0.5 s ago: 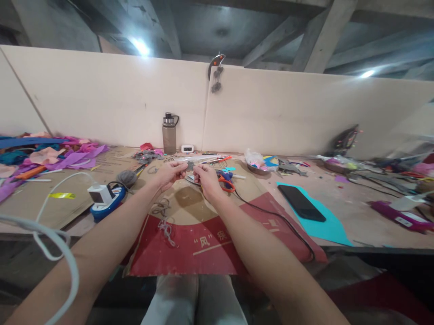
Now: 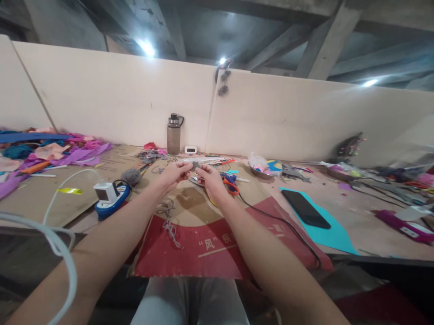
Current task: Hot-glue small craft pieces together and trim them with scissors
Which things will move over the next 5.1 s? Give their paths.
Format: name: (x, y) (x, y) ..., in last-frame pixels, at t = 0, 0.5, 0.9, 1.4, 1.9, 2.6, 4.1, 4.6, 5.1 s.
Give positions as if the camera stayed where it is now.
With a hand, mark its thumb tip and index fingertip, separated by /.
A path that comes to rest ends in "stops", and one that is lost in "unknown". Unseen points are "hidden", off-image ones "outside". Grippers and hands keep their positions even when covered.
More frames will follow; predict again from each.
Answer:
left hand: (194, 166)/(192, 167) (195, 163)/(194, 167) (196, 167)/(193, 169) (197, 169)/(195, 172) (198, 169)/(195, 172) (190, 160)/(187, 154) (195, 165)/(192, 159) (197, 166)/(197, 162) (198, 167)/(195, 171)
right hand: (196, 169)/(199, 170) (199, 168)/(203, 171) (197, 169)/(201, 170) (200, 166)/(201, 167) (201, 169)/(201, 172) (209, 162)/(208, 170) (204, 163)/(204, 168) (201, 167)/(203, 173) (202, 166)/(205, 171)

